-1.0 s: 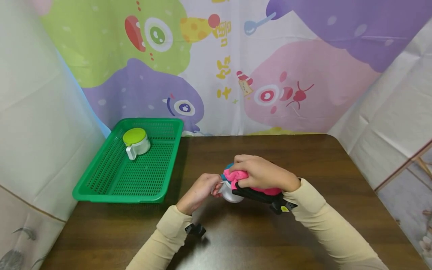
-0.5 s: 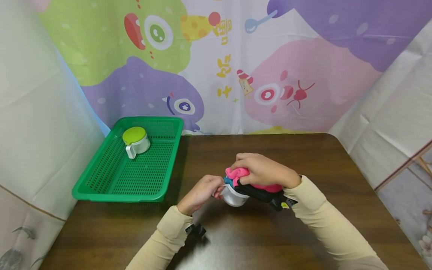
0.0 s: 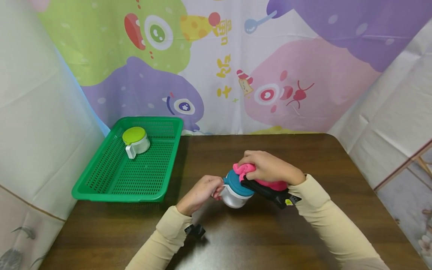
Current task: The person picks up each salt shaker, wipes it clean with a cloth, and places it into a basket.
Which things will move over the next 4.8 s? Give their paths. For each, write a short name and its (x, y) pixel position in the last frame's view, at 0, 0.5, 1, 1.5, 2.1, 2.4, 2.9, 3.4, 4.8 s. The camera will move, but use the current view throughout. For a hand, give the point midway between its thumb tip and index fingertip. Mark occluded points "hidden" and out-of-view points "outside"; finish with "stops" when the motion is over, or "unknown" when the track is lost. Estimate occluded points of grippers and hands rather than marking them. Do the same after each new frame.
white salt shaker with blue lid: (238, 189) (234, 185) (231, 183) (231, 182) (229, 184) (229, 185) (230, 190) (231, 191) (229, 183)
pink cloth with black edge: (263, 184) (268, 185) (267, 186) (265, 187) (259, 190) (256, 191) (250, 188) (250, 188) (263, 190)
right hand: (239, 171) (244, 171) (243, 174) (243, 176) (238, 178) (234, 178) (229, 176) (228, 172) (243, 171)

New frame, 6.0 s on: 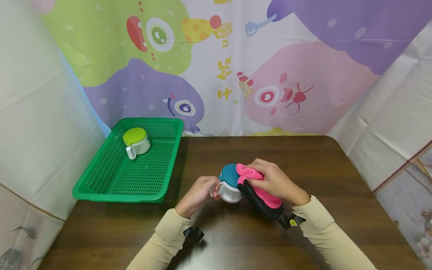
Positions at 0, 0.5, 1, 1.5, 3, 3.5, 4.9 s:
white salt shaker with blue lid: (230, 183) (229, 183) (228, 181) (228, 178) (218, 166) (209, 157) (178, 136)
pink cloth with black edge: (261, 193) (258, 194) (260, 194) (263, 193) (275, 193) (277, 190) (287, 187)
left hand: (215, 184) (216, 183) (214, 183) (211, 181) (199, 172) (190, 164) (162, 144)
right hand: (242, 174) (238, 177) (242, 177) (246, 175) (256, 173) (258, 171) (268, 167)

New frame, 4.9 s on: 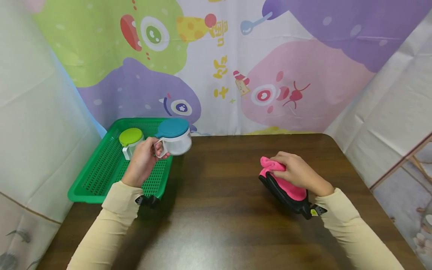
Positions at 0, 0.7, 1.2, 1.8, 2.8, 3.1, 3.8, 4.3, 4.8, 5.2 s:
white salt shaker with blue lid: (175, 137) (163, 130) (155, 127) (149, 127) (151, 135) (152, 136) (154, 139) stops
pink cloth with black edge: (284, 185) (291, 185) (295, 187) (298, 188) (299, 190) (298, 192) (295, 194) stops
left hand: (158, 144) (148, 138) (143, 134) (139, 132) (143, 136) (144, 137) (147, 138) (148, 138) (151, 141) (153, 144)
right hand: (266, 166) (272, 166) (276, 167) (279, 168) (280, 171) (279, 173) (275, 177) stops

